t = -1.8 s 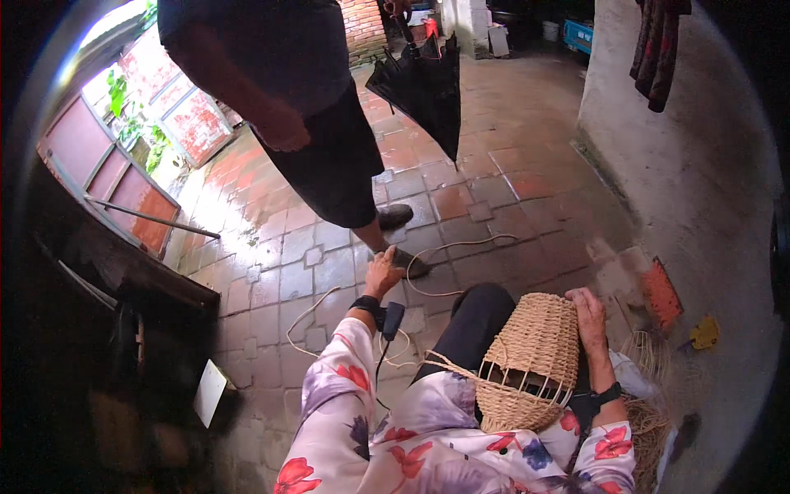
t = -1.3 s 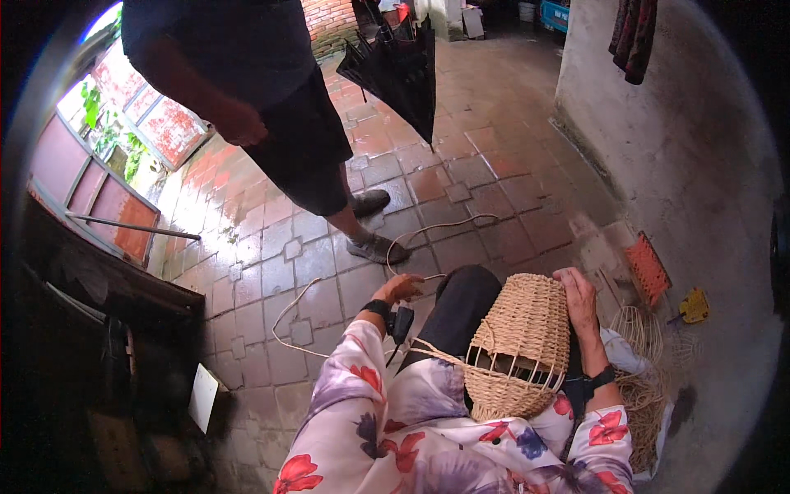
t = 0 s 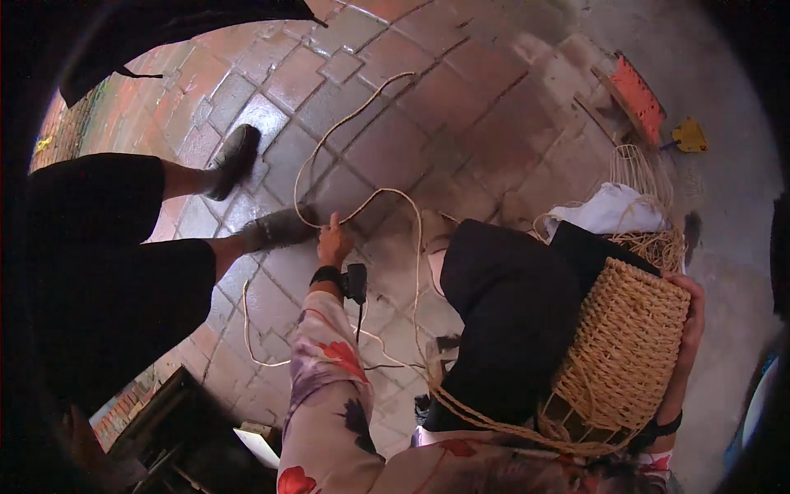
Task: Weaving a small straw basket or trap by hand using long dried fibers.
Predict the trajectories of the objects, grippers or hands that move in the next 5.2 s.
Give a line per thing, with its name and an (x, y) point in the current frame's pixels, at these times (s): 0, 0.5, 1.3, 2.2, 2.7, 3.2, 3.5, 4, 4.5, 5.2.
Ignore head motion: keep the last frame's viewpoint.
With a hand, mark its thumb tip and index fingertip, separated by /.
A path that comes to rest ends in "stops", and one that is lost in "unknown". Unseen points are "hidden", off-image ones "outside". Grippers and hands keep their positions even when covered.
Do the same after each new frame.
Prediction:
woven straw basket: (621, 352) (622, 354) (584, 348) (552, 314) (549, 304) (564, 340) (574, 352) (551, 350) (577, 399) (590, 418)
long twisted straw cords: (413, 222) (420, 334) (399, 347) (362, 354) (444, 337) (444, 337) (444, 337) (432, 345) (416, 322) (423, 311)
left hand: (347, 237)/(336, 211) (375, 348)/(362, 337) (391, 359)/(390, 346) (340, 358)/(331, 346) (434, 296)/(405, 247) (514, 391)/(512, 372) (543, 432)/(551, 409) (495, 462)/(493, 453) (516, 454)/(520, 423) (496, 437)/(495, 437)
right hand: (696, 322)/(674, 281) (699, 310)/(676, 278) (666, 283)/(647, 255) (632, 240)/(604, 214) (625, 230)/(596, 203) (613, 216)/(593, 209) (609, 229)/(592, 200) (638, 268)/(633, 248) (554, 418)/(561, 402) (587, 424)/(584, 434)

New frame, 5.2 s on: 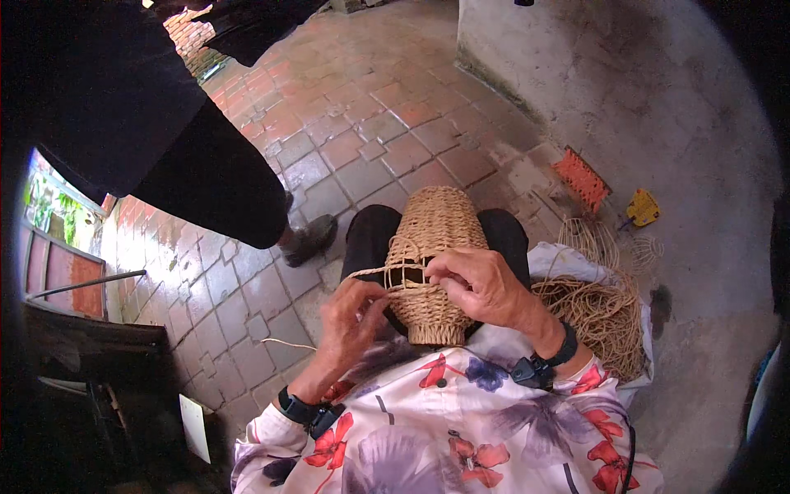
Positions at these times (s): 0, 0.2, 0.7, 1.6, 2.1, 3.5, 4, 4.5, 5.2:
long twisted straw cords: (374, 272) (396, 269) (384, 262) (445, 269) (439, 262) (385, 279) (422, 267) (417, 265) (376, 276)
left hand: (384, 303)/(382, 294) (381, 277)/(382, 267) (408, 307)/(396, 292) (409, 276)/(419, 253) (416, 274)/(430, 244) (346, 287)/(351, 278) (405, 275)/(408, 275) (405, 278)/(403, 254) (348, 289)/(346, 277)
right hand: (445, 280)/(435, 271) (425, 289)/(423, 278) (433, 338)/(401, 249) (469, 276)/(472, 270) (459, 263)/(460, 263) (472, 249)/(473, 243) (473, 235)/(473, 232) (469, 228)/(471, 213) (470, 229)/(472, 215)

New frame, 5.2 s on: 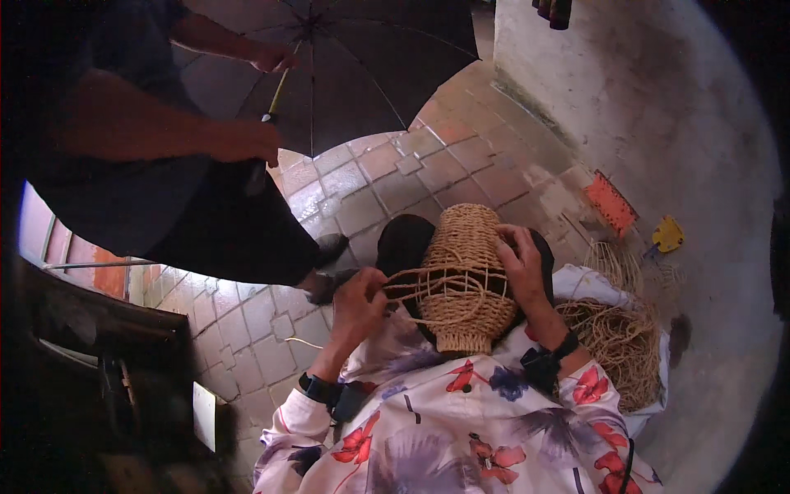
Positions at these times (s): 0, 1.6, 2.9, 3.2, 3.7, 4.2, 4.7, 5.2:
left hand: (380, 293)/(379, 281) outside (395, 339)/(396, 332) (404, 330)/(404, 325) (450, 417)/(453, 393) outside (433, 271)/(445, 235) (346, 128)/(357, 112)

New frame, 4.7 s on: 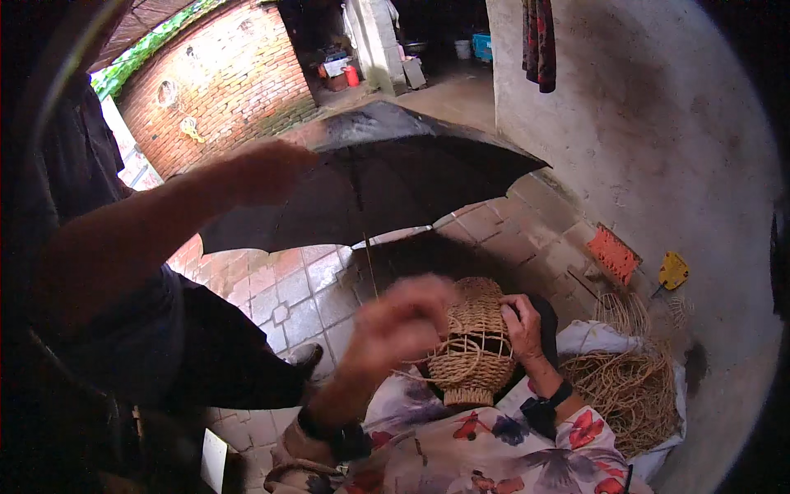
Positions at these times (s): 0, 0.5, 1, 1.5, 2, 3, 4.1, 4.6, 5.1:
woven straw basket: (474, 341) (472, 341) (477, 340) (490, 344) (512, 361) (523, 367) (478, 335) stops
black umbrella: (364, 173) (364, 173) (347, 150) (290, 156) (280, 178) (257, 199) (276, 188) stops
left hand: (423, 334)/(436, 308) (362, 218)/(371, 201) (377, 284)/(370, 290) (309, 261)/(317, 273) (319, 270)/(322, 277) (323, 281)/(320, 282) (370, 312)/(374, 308) (388, 326)/(393, 326) (281, 144)/(294, 149)
right hand: (506, 308)/(505, 303) (507, 309)/(507, 303) (520, 321)/(518, 315) (533, 329)/(533, 324) (549, 341)/(557, 342) (557, 338)/(566, 337) (517, 300)/(518, 300) (509, 294)/(512, 291) (515, 303)/(516, 301)

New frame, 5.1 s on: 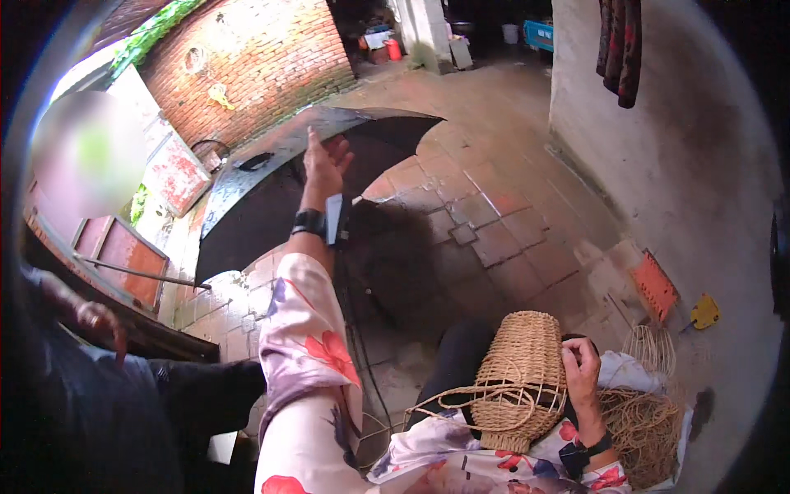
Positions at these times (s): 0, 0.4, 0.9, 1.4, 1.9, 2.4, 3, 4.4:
woven straw basket: (520, 378) (518, 380) (520, 378) (521, 374) (519, 386) (516, 386) (516, 393) (517, 400)
long twisted straw cords: (447, 398) (447, 398) (447, 398) (447, 398) (447, 398) (447, 398) (459, 409) (456, 417)
left hand: (313, 131)/(329, 135) (319, 126)/(332, 126) (349, 177)/(362, 177) (454, 384)/(460, 378) (496, 344)/(494, 319) (515, 344)/(500, 316) (448, 396)/(447, 389) (426, 396)/(439, 395)
right hand: (566, 351)/(567, 347) (566, 351)/(567, 349) (568, 346)/(568, 344) (551, 309)/(551, 303) (546, 331)/(547, 319) (550, 324)/(545, 313) (568, 343)/(567, 335) (495, 450)/(489, 428)

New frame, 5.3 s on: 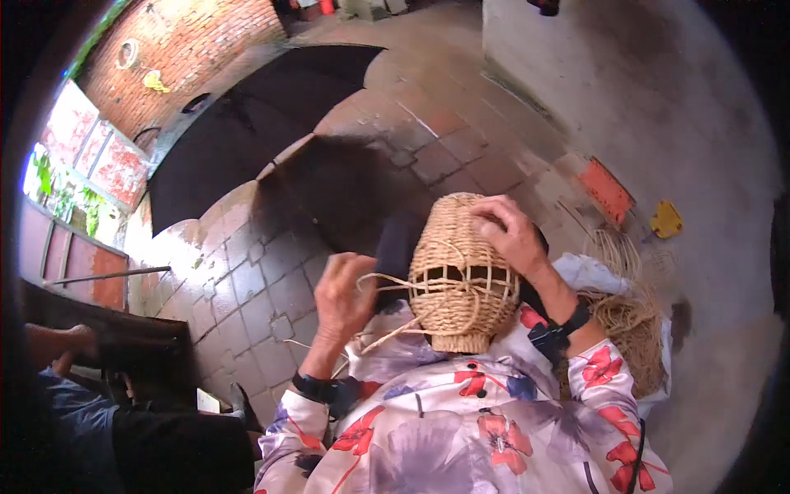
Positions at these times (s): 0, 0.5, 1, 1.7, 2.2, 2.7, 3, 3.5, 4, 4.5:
long twisted straw cords: (380, 280) (353, 265) (345, 285) (336, 284) (392, 361) (336, 316) (397, 301) (341, 326) (401, 303) (402, 307)
left hand: (373, 284)/(373, 268) (427, 291)/(427, 279) (314, 277)/(310, 273) (275, 283)/(269, 284) (406, 299)/(407, 288) (275, 302)/(273, 295) (395, 307)/(396, 299) (256, 356)/(254, 349) (388, 298)/(387, 303) (373, 297)/(371, 293)
right hand: (484, 220)/(481, 209) (478, 195)/(476, 192) (447, 208)/(454, 205) (450, 205)/(455, 204) (456, 203)/(457, 201) (453, 204)/(457, 203) (450, 205)/(455, 204) (449, 207)/(454, 205) (447, 207)/(452, 206) (457, 199)/(462, 197)

